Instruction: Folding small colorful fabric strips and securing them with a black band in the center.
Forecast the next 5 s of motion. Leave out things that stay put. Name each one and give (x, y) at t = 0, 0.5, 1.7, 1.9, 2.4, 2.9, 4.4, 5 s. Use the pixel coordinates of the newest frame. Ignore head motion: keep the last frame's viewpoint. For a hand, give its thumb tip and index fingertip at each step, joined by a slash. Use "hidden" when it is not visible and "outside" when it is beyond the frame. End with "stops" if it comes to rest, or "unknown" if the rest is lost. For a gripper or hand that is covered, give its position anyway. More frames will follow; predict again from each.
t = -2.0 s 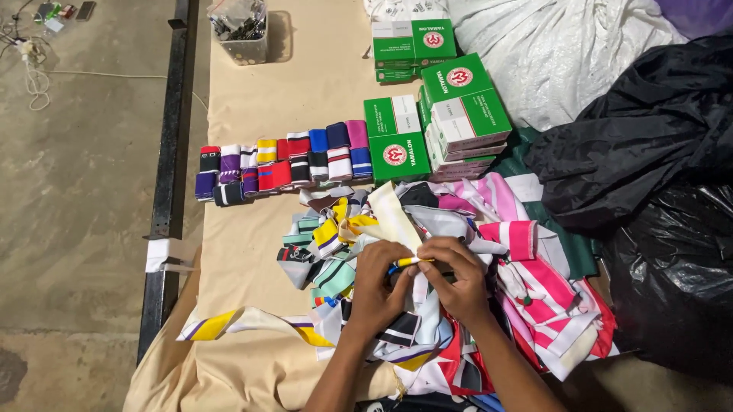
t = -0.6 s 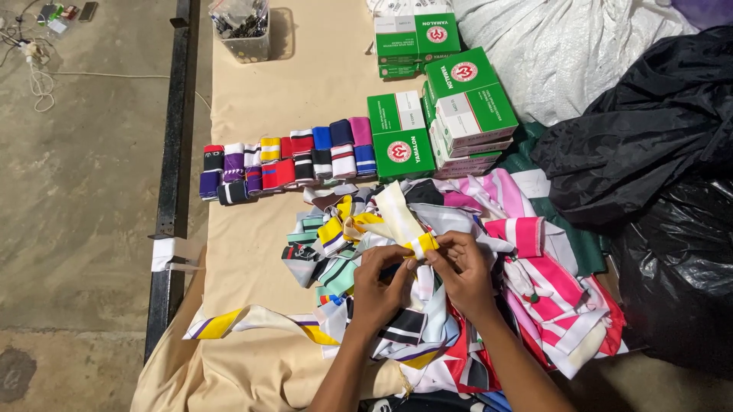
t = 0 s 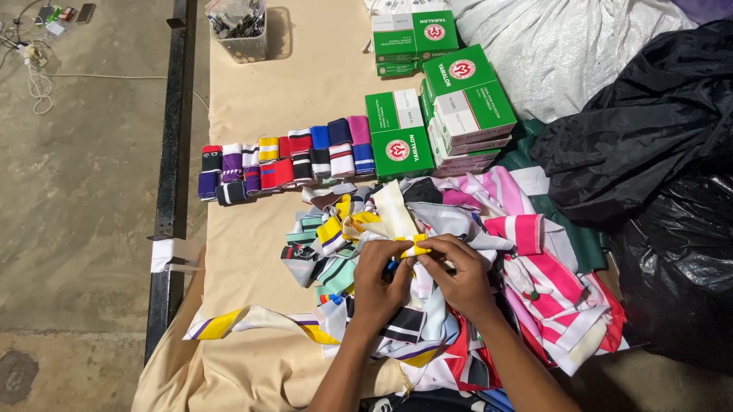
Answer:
left hand: (411, 258)/(410, 243) (408, 258)/(407, 251) (406, 256)/(410, 244) (407, 257)/(407, 239) (411, 260)/(412, 247) (407, 259)/(396, 234) (406, 257)/(406, 240) (408, 258)/(406, 241)
right hand: (424, 256)/(418, 245) (423, 254)/(412, 242) (425, 252)/(424, 242) (422, 253)/(419, 237) (425, 252)/(420, 244) (425, 253)/(435, 246) (424, 252)/(420, 246) (429, 251)/(425, 238)

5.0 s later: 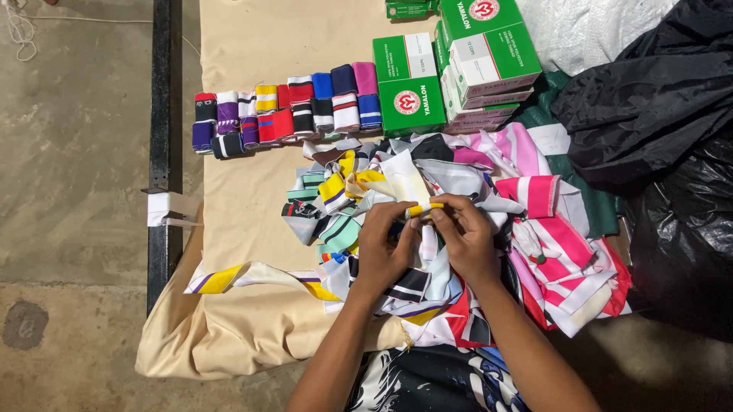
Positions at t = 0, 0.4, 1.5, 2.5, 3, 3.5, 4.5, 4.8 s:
left hand: (415, 219)/(413, 201) (410, 214)/(409, 201) (417, 221)/(416, 210) (409, 217)/(410, 208) (412, 205)/(416, 197) (405, 210)/(407, 192) (407, 214)/(398, 189) (404, 210)/(416, 201)
right hand: (437, 213)/(434, 199) (432, 216)/(431, 198) (429, 220)/(428, 211) (430, 210)/(421, 198) (433, 195)/(430, 177) (424, 204)/(421, 187) (423, 210)/(423, 187) (431, 205)/(429, 196)

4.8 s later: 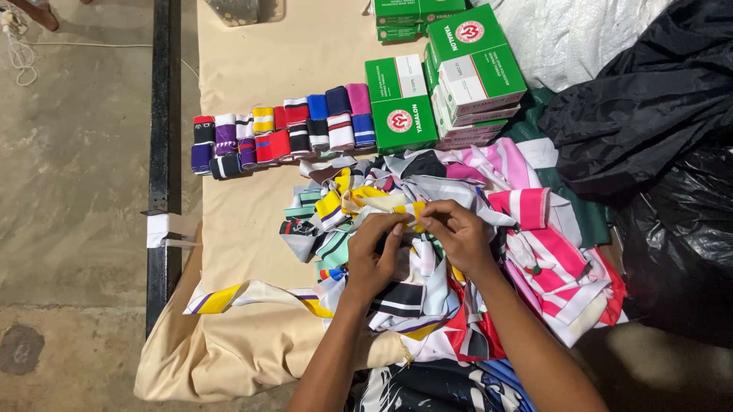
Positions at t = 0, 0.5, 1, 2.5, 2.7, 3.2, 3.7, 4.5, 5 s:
yellow and white fabric strip: (411, 214) (410, 214) (411, 218) (411, 210) (406, 209) (405, 221) (403, 218) (405, 223) (393, 249)
right hand: (426, 218)/(424, 209) (417, 222)/(414, 206) (416, 225)/(415, 217) (421, 218)/(429, 199) (420, 214)/(418, 208) (413, 225)/(413, 215) (417, 220)/(409, 214) (416, 219)/(408, 212) (410, 246)/(399, 241)

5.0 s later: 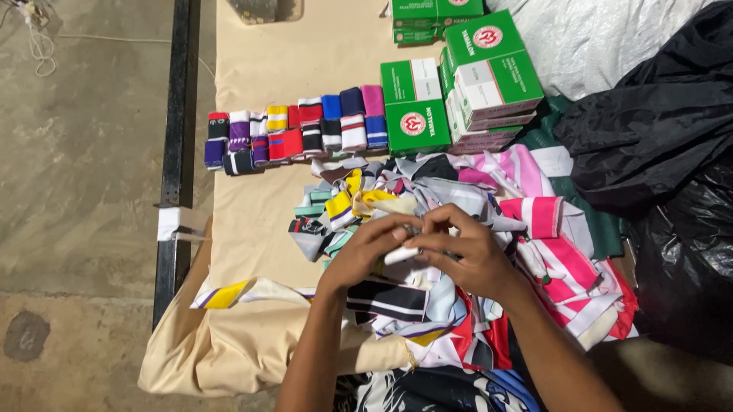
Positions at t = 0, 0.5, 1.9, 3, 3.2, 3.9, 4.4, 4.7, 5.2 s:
yellow and white fabric strip: (402, 252) (390, 270) (293, 109) (291, 114) stops
left hand: (404, 227)/(426, 217) (388, 259)/(408, 246) (294, 116)/(287, 104) (326, 117)/(315, 98) (332, 126)/(321, 103) (413, 224)/(418, 202) (384, 212)/(385, 195) (391, 216)/(393, 205) (391, 214)/(393, 207)
right hand: (418, 250)/(407, 244) (408, 267)/(388, 262) (423, 229)/(412, 217) (421, 224)/(409, 218) (422, 224)/(409, 218) (429, 221)/(419, 222) (428, 212)/(427, 195) (455, 206)/(448, 196) (486, 196)/(470, 179)

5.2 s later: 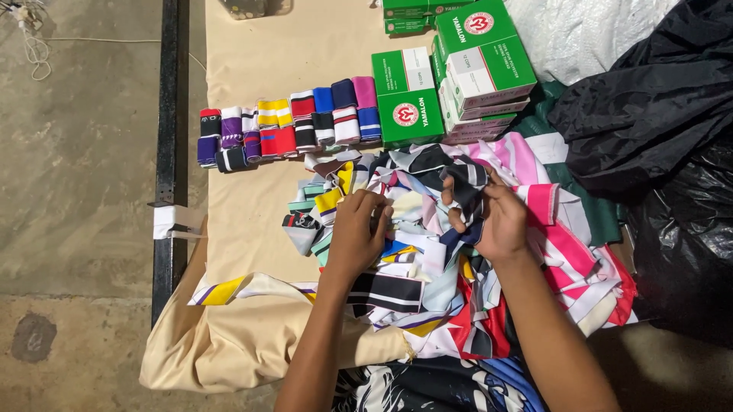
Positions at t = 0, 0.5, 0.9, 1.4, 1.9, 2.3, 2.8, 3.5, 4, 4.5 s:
black and grey fabric strip with white stripe: (463, 195) (439, 231) (412, 218) (435, 172) (408, 197) (411, 190) (413, 199) (421, 205) (421, 194) (414, 193)
left hand: (387, 209)/(389, 202) (391, 216)/(430, 183) (399, 234)/(423, 221) (434, 248)/(441, 234) (400, 222)/(396, 220) (406, 201)/(391, 207) (405, 213)/(391, 204) (432, 230)/(432, 241) (425, 227)/(427, 214) (409, 207)/(410, 209)
right hand: (482, 189)/(465, 172) (426, 255)/(405, 241) (431, 237)/(411, 196) (435, 208)/(421, 178) (429, 212)/(409, 196) (420, 224)/(425, 217) (435, 206)/(435, 201) (432, 213)/(438, 180) (421, 215)/(424, 188) (426, 211)/(422, 206)

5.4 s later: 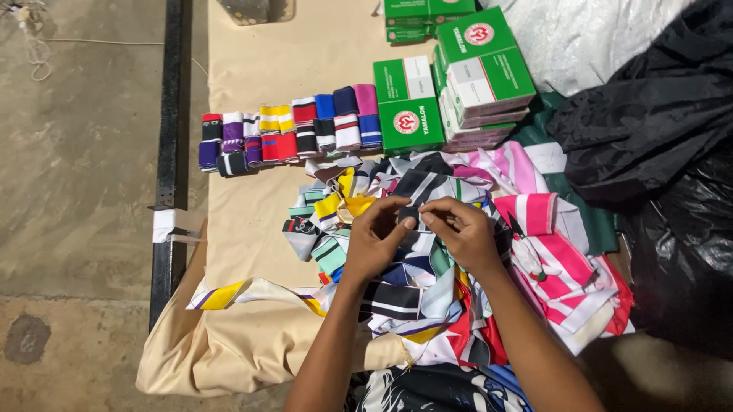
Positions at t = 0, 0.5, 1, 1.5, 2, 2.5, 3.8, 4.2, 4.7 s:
black and grey fabric strip with white stripe: (416, 200) (415, 203) (414, 203) (413, 206) (412, 215) stops
left hand: (409, 223)/(406, 201) (408, 218)/(411, 208) (407, 217)/(402, 201) (410, 221)/(402, 198) (404, 221)/(401, 196) (401, 217)/(400, 202) (402, 225)/(405, 213) stops

